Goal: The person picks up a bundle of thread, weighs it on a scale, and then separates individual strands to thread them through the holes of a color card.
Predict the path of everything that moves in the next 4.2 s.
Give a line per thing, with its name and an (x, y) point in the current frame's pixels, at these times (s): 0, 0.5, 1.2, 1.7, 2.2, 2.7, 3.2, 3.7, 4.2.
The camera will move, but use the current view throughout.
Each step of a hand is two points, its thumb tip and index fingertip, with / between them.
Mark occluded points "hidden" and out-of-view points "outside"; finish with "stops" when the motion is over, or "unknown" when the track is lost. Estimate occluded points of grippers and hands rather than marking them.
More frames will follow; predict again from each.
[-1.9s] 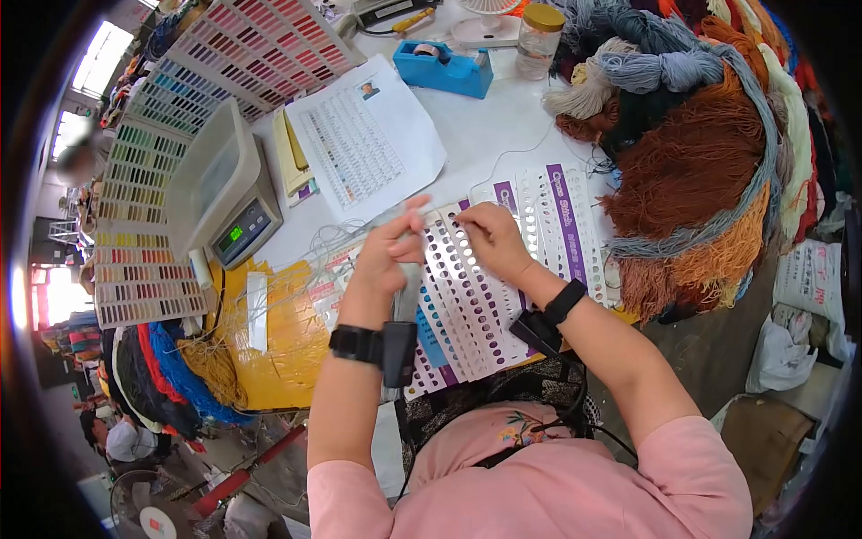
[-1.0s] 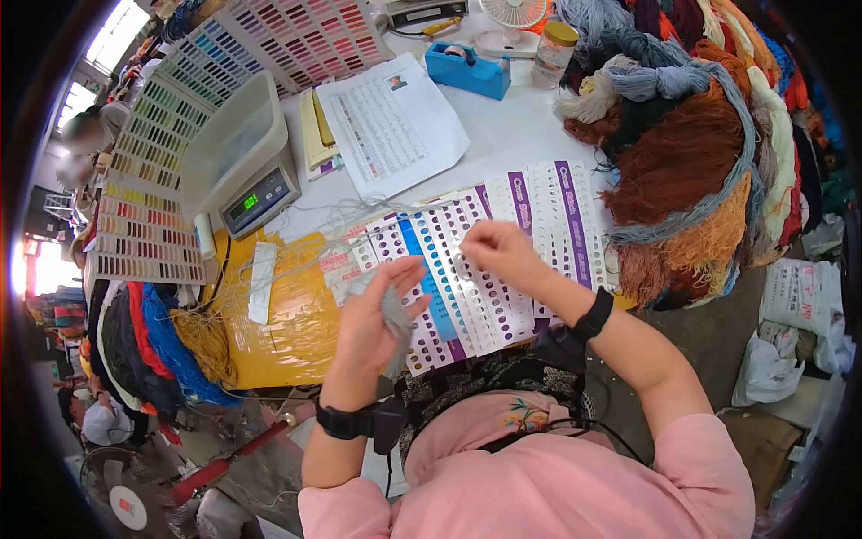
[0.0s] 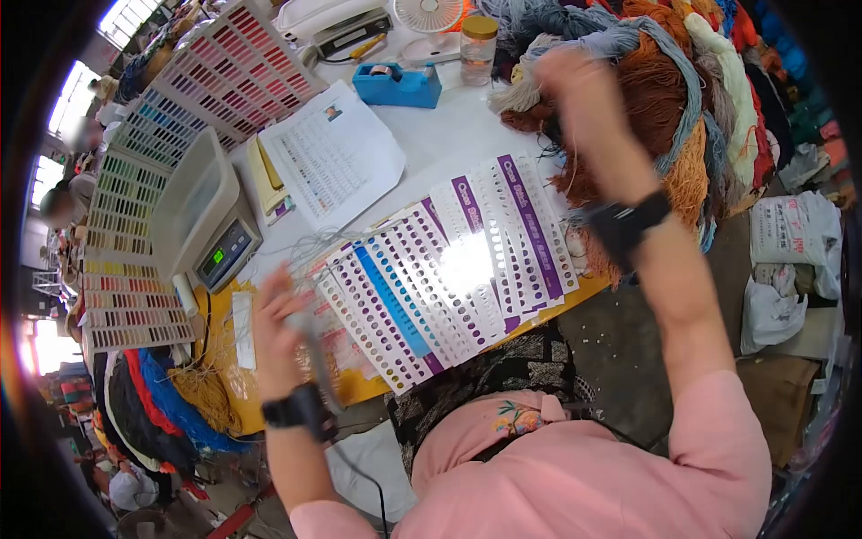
grey thread bundle: (310, 344) (395, 261) (391, 265) (262, 350) (375, 297) (387, 291) (389, 292) (385, 289) (293, 392)
left hand: (268, 282)/(282, 268) (435, 207)/(435, 211) (394, 198)/(404, 194) (190, 281)/(192, 279) (400, 287)/(403, 263) (404, 296)/(411, 261) (408, 294)/(411, 261) (406, 288)/(408, 262) (240, 385)/(247, 371)
right hand: (558, 67)/(550, 69) (455, 203)/(458, 192) (442, 211)/(438, 200) (436, 227)/(434, 203) (440, 227)/(432, 211) (449, 219)/(436, 218) (451, 218)/(437, 217) (444, 226)/(438, 229) (502, 236)/(484, 221)

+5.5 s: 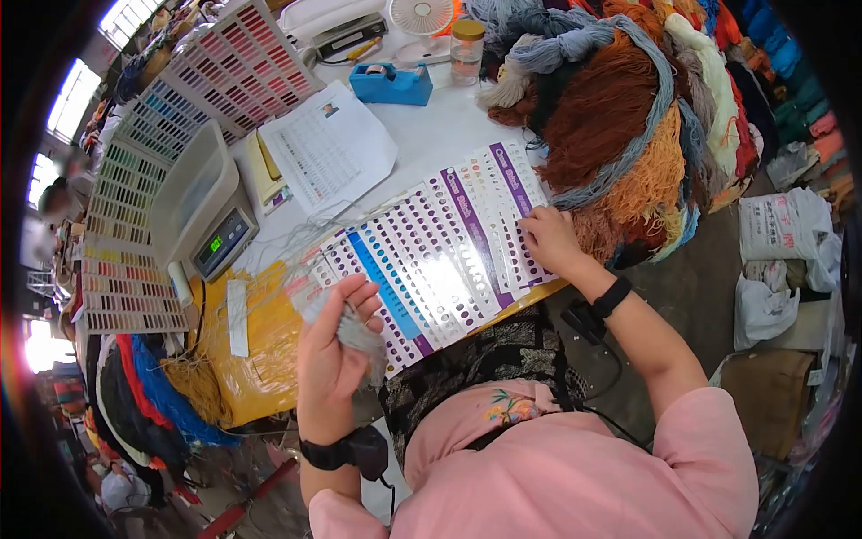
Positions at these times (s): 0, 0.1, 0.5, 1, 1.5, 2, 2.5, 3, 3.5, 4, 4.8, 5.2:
grey thread bundle: (353, 330) (363, 329) (388, 311) (369, 330) (340, 276) (392, 205) (396, 231) (240, 332) (86, 355) (316, 265) (332, 272) (336, 217)
single grey thread strand: hidden hidden hidden hidden hidden hidden hidden hidden hidden hidden (537, 95) (560, 96)
left hand: (329, 295)/(354, 279) (341, 290)/(370, 275) (357, 276)/(404, 259) (348, 289)/(361, 284) (326, 217)/(336, 212) (428, 188)/(428, 196) (402, 174)/(410, 172) (161, 258)/(166, 252) unknown
right hand: (527, 236)/(522, 225) (525, 236)/(519, 224) (402, 301)/(400, 307) (425, 260)/(422, 265) (470, 118)/(470, 121) (441, 195)/(439, 177) (443, 189)/(439, 180) (436, 203)/(433, 177) (438, 204)/(430, 177) (453, 230)/(452, 227) (605, 83)/(596, 79) (491, 151)/(493, 149)

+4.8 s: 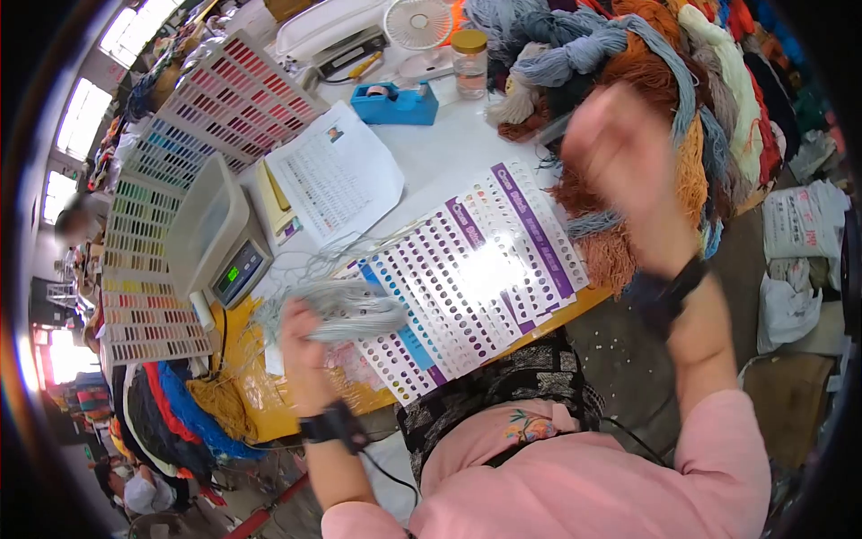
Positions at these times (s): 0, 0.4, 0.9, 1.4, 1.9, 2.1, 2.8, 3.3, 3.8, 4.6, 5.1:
grey thread bundle: (343, 310) (343, 259) (349, 247) (345, 247) (321, 272) (300, 292) (323, 296) (322, 298) (329, 297) (326, 273) (361, 251)
white and purple perforated thread card: (485, 267) (485, 267) (494, 248) (497, 253) (503, 258) (494, 254) stops
single grey thread strand: (539, 135) (572, 111) (547, 157) (541, 158) (409, 212) hidden hidden hidden hidden hidden hidden
single grey thread strand: hidden hidden hidden hidden hidden hidden hidden hidden hidden (624, 126) (599, 138)
left hand: (292, 304)/(294, 300) (425, 207)/(435, 204) (453, 212)/(452, 219) (430, 207)/(433, 206) (273, 227)/(281, 237) (238, 269)/(249, 267) (390, 263)/(419, 256) (398, 267)/(416, 262) (406, 268)/(419, 260) (390, 218)/(401, 213) (483, 192)/(484, 187)
right hand: (618, 116)/(607, 112) (501, 177)/(503, 174) (486, 201)/(485, 188) (466, 220)/(462, 203) (462, 231)/(461, 199) (460, 232)/(459, 200) (420, 270)/(415, 277) (423, 274)/(415, 279) (431, 274)/(426, 280) (539, 159)/(540, 158) (513, 210)/(523, 184)

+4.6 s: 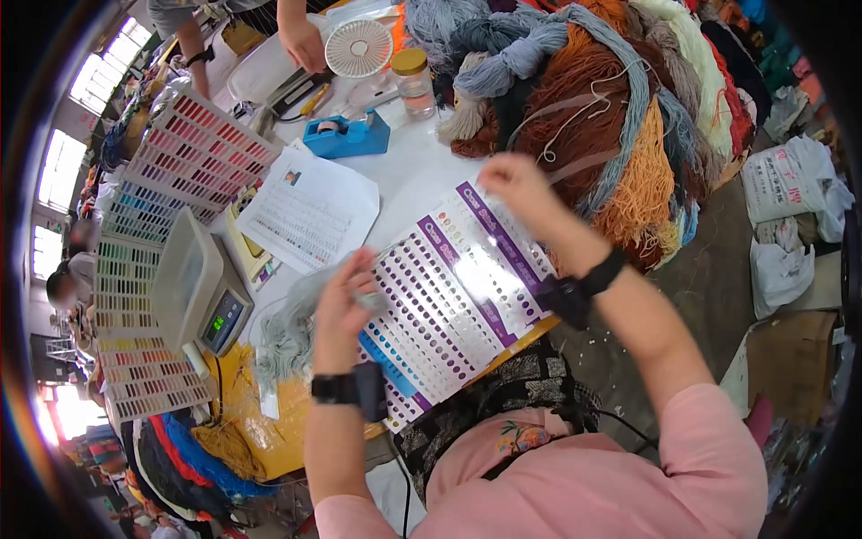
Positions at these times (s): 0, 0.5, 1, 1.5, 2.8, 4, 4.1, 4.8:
grey thread bundle: (296, 321) (327, 293) (327, 288) (316, 294) (321, 295) (299, 337) (305, 340) (323, 291)
white and purple perforated thread card: (505, 243) (498, 252) (497, 245) (473, 268) (485, 287) (473, 280) stops
white and purple perforated thread card: hidden hidden hidden (501, 242) (496, 243) (496, 243) (496, 243) (491, 268)
single grey thread strand: (572, 128) (552, 141) (551, 141) (548, 137) (391, 233) hidden hidden hidden
single grey thread strand: hidden hidden hidden hidden hidden (387, 245) (466, 112) (471, 198)
left hand: (349, 259)/(359, 252) (439, 218)/(440, 211) (440, 210)/(443, 203) (430, 228)/(429, 236) (279, 268)/(290, 266) (291, 329)/(294, 323) (248, 351)/(246, 350) (436, 223)/(437, 230)
right hand: (487, 178)/(487, 177) (473, 230)/(480, 201) (476, 228)/(482, 199) (465, 229)/(466, 209) (436, 249)/(432, 216) (470, 149)/(464, 152) (590, 24)/(581, 22) (460, 227)/(459, 225)

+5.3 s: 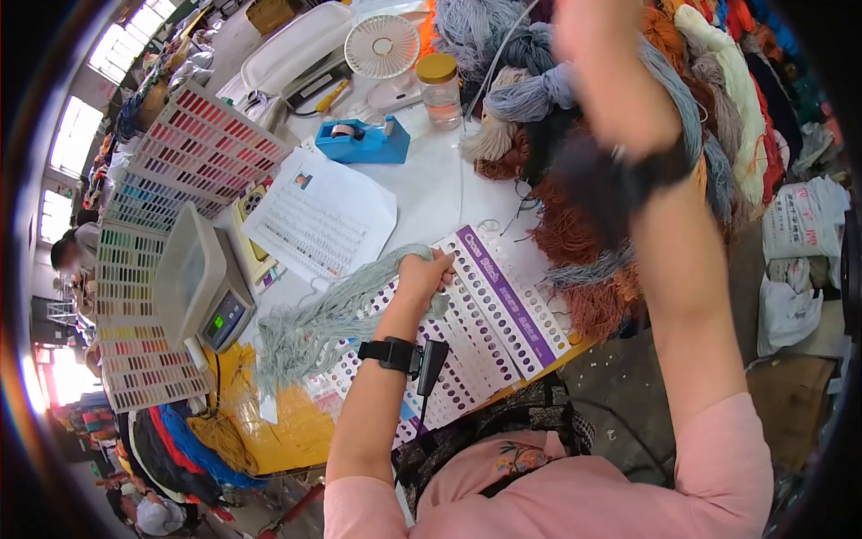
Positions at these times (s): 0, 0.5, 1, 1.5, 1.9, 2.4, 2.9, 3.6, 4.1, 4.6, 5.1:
grey thread bundle: (330, 310) (330, 311) (328, 316) (312, 319) (171, 388) outside outside outside outside outside hidden
white and purple perforated thread card: (501, 296) (505, 304) (505, 307) (501, 302) (500, 312) (481, 296) stops
single grey thread strand: (478, 101) (511, 219) (514, 220) (421, 255) (355, 289) hidden hidden hidden hidden hidden hidden
left hand: (452, 257)/(448, 263) (452, 255)/(455, 260) (420, 240)/(429, 241) (249, 277)/(255, 282) (84, 401)/(84, 386) outside outside/(304, 538) (332, 537)/(343, 525) outside outside (331, 469)/(325, 458)
right hand: (505, 9)/(500, 15) (466, 260)/(464, 237) (471, 259)/(465, 247) (464, 275)/(460, 249) (460, 273)/(451, 252) (325, 453)/(266, 423) outside outside (368, 519)/(341, 514) (358, 467)/(333, 460) (397, 375)/(382, 363)

